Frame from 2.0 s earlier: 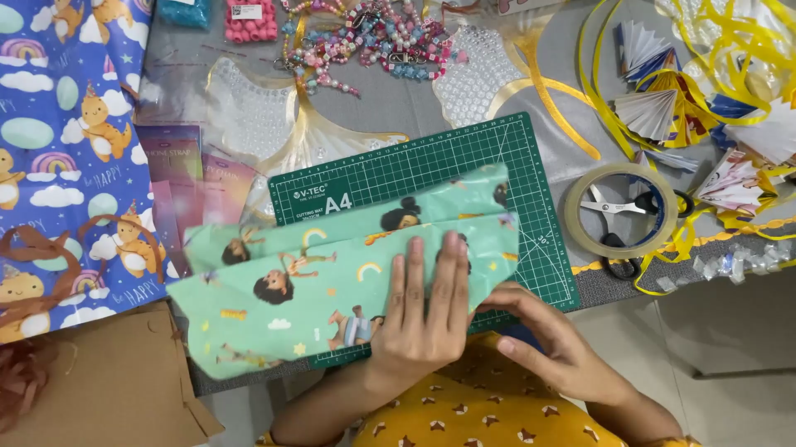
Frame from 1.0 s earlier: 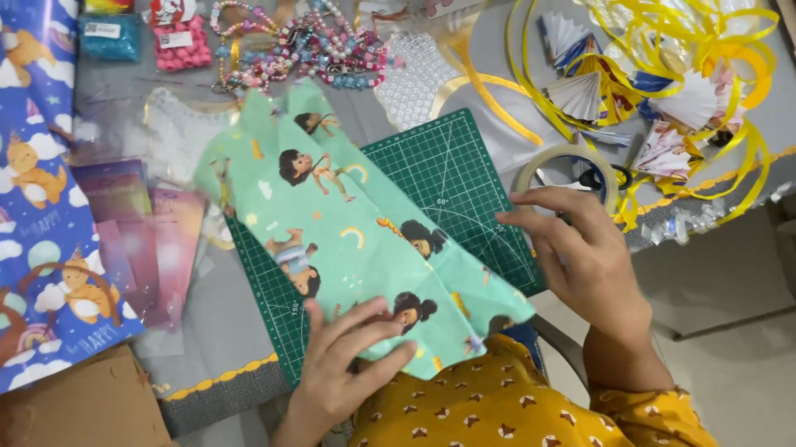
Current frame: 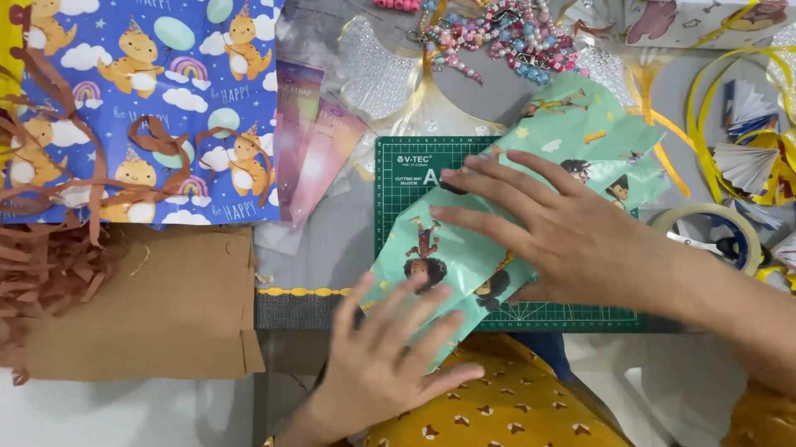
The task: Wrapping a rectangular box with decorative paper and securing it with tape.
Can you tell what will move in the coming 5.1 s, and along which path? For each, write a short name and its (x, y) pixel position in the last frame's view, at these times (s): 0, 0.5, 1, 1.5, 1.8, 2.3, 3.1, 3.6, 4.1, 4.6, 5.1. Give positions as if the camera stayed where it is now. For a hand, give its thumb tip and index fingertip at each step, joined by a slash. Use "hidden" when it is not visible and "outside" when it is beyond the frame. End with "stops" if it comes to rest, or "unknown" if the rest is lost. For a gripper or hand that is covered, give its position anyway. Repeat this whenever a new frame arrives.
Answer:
box wrapped in mint-green cartoon paper: (512, 217) (530, 210) (533, 212) (532, 213) (528, 215) (526, 213) (530, 216) (532, 216) (531, 215) (537, 223) (550, 227)
left hand: (491, 369)/(458, 314) (410, 299)/(362, 234) (413, 243)/(386, 205) (384, 238)/(350, 208) (448, 340)/(457, 281) (459, 377)/(443, 277) (479, 256)/(488, 214) (470, 308)/(454, 235) (467, 312)/(425, 241) (439, 286)/(401, 240) (435, 250)/(438, 266)
right hand: (520, 311)/(438, 210) (484, 279)/(479, 173) (480, 277)/(467, 186) (487, 278)/(470, 188) (486, 278)/(474, 189) (490, 277)/(475, 189) (493, 275)/(476, 192) (489, 278)/(476, 191) (487, 282)/(476, 192) (499, 293)/(488, 195) (520, 300)/(509, 200)

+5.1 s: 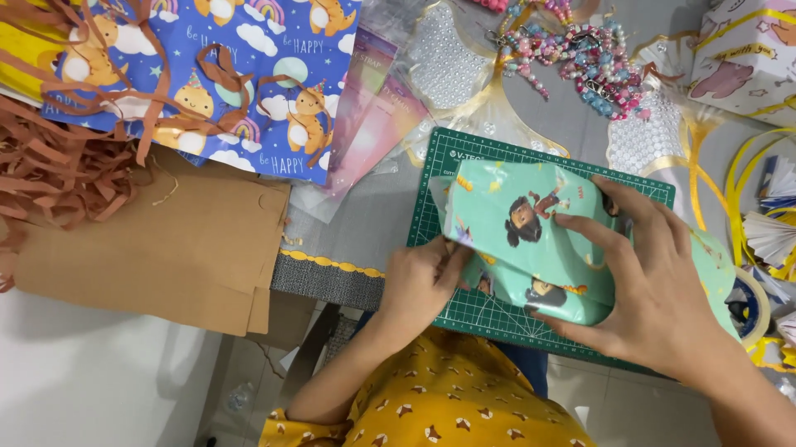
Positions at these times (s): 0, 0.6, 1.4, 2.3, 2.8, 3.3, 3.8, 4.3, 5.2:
box wrapped in mint-green cartoon paper: (590, 252) (575, 248) (585, 249) (659, 208) (603, 203) (521, 233) (511, 255) (510, 264) (532, 266)
left hand: (465, 250)/(462, 267) (470, 286)/(485, 253) (504, 210)/(504, 206) (622, 196)/(610, 159) (619, 135)/(590, 107) (595, 279)/(579, 134) (580, 313)/(620, 208) (617, 250)/(593, 234) (656, 274)/(629, 268)
right hand: (543, 316)/(559, 217) (526, 296)/(560, 200) (566, 212)/(567, 155) (698, 171)/(779, 110) (672, 152)/(686, 125) (627, 266)/(633, 233) (656, 289)/(670, 266) (652, 277)/(653, 280) (677, 282)/(674, 269)

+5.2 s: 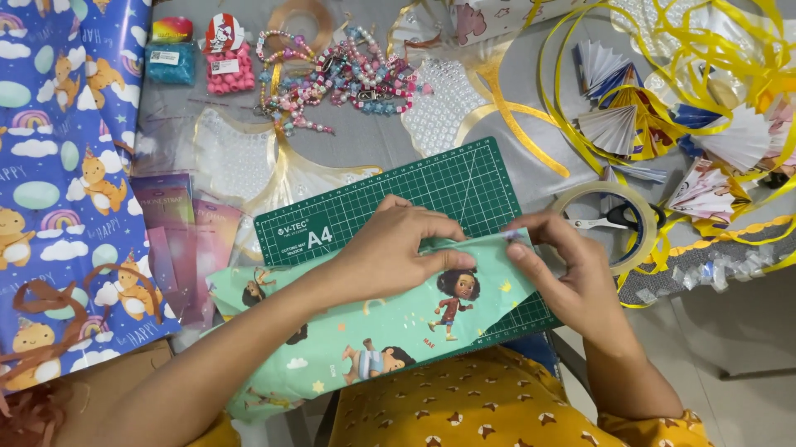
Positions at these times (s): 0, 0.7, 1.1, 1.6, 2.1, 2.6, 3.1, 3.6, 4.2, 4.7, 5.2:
box wrapped in mint-green cartoon paper: (367, 313) (374, 323) (376, 324) (376, 325) (377, 326) (376, 325) (376, 325) (372, 329) (366, 295) (358, 288) (354, 302)
left hand: (474, 262)/(465, 258) (468, 245)/(471, 249) (470, 248)/(474, 251) (470, 253)/(469, 209) (476, 249)/(487, 241) (474, 249)/(469, 246) (470, 250)/(464, 249) (461, 245)/(462, 216) (370, 252)/(374, 179) (348, 368)/(237, 374) (341, 435)/(313, 367)
right hand: (514, 248)/(510, 234) (518, 236)/(506, 230) (488, 257)/(487, 239) (490, 262)/(492, 233) (503, 266)/(506, 242) (508, 261)/(515, 265) (483, 261)/(497, 269) (597, 271)/(597, 269) (452, 313)/(473, 247) (462, 340)/(468, 207) (444, 355)/(446, 262)

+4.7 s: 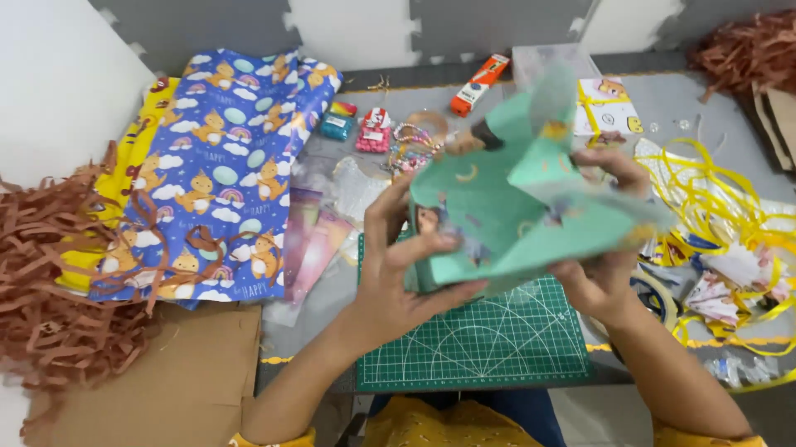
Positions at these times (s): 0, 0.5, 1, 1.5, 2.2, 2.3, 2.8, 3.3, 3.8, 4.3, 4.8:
box wrapped in mint-green cartoon paper: (510, 223) (494, 242) (501, 229) (503, 224) (501, 222) (501, 224) (414, 244) (427, 282) (437, 278) (439, 276) (433, 269)
left hand: (477, 285)/(448, 240) (487, 298)/(482, 252) (493, 266)/(497, 220) (505, 267)/(504, 202) (503, 267)/(503, 186) (491, 271)/(481, 173) (456, 274)/(458, 276) (500, 360)/(482, 298) (497, 323)/(493, 266) (504, 343)/(496, 272) (495, 318)/(472, 267)
right hand: (565, 260)/(571, 202) (536, 299)/(539, 250) (555, 255)/(542, 248) (554, 260)/(557, 229) (542, 257)/(594, 179) (552, 253)/(611, 192) (527, 307)/(525, 288) (528, 321)/(563, 297) (564, 289)/(581, 275) (521, 318)/(529, 313) (523, 327)/(521, 295)

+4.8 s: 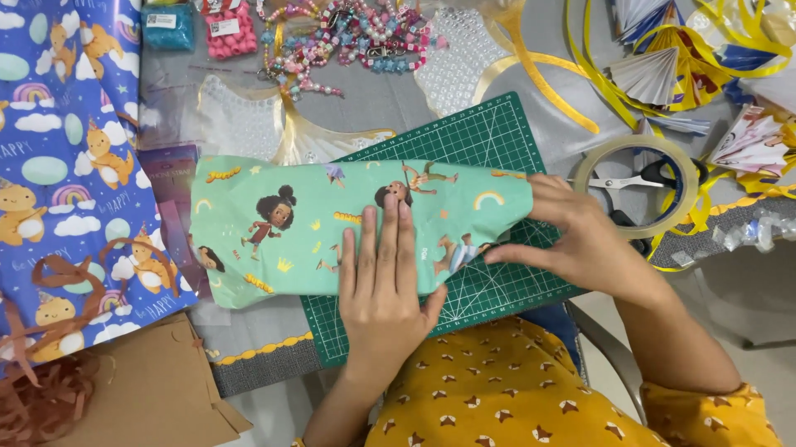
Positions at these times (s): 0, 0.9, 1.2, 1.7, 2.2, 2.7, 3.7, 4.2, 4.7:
left hand: (448, 275)/(405, 211) (420, 264)/(409, 215) (436, 269)/(412, 215) (437, 267)/(436, 221) (441, 261)/(432, 220) (461, 248)/(435, 210) (457, 235)/(439, 197) (461, 241)/(434, 201) (516, 303)/(476, 248)
right hand: (490, 264)/(481, 223) (469, 275)/(489, 284) (447, 272)/(435, 258) (466, 235)/(443, 239) (464, 275)/(439, 236) (541, 263)/(541, 251) (486, 249)/(486, 250) (474, 265)/(485, 223) (487, 226)/(498, 217)

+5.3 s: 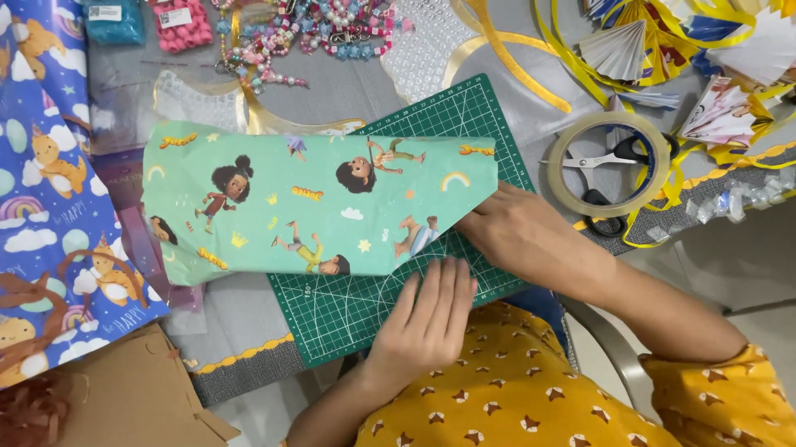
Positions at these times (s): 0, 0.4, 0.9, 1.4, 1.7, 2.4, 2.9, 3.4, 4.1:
box wrapped in mint-green cartoon paper: (316, 205) (316, 195) (316, 199) (309, 197) (312, 199) (302, 198) (303, 201) (300, 201) (297, 206)
left hand: (477, 285)/(461, 264) (410, 230)/(360, 193) (415, 222)/(421, 180) (384, 218)/(409, 175) (401, 217)/(401, 186) (396, 220)/(398, 195) (409, 214)/(403, 208) (416, 219)/(402, 214) (398, 219)/(394, 214)
right hand: (472, 225)/(463, 227) (457, 226)/(447, 224) (455, 187)/(475, 174) (479, 194)/(491, 188) (451, 198)/(410, 180) (421, 179)/(389, 108) (466, 184)/(456, 138) (462, 139)/(454, 139) (440, 182)/(428, 171)

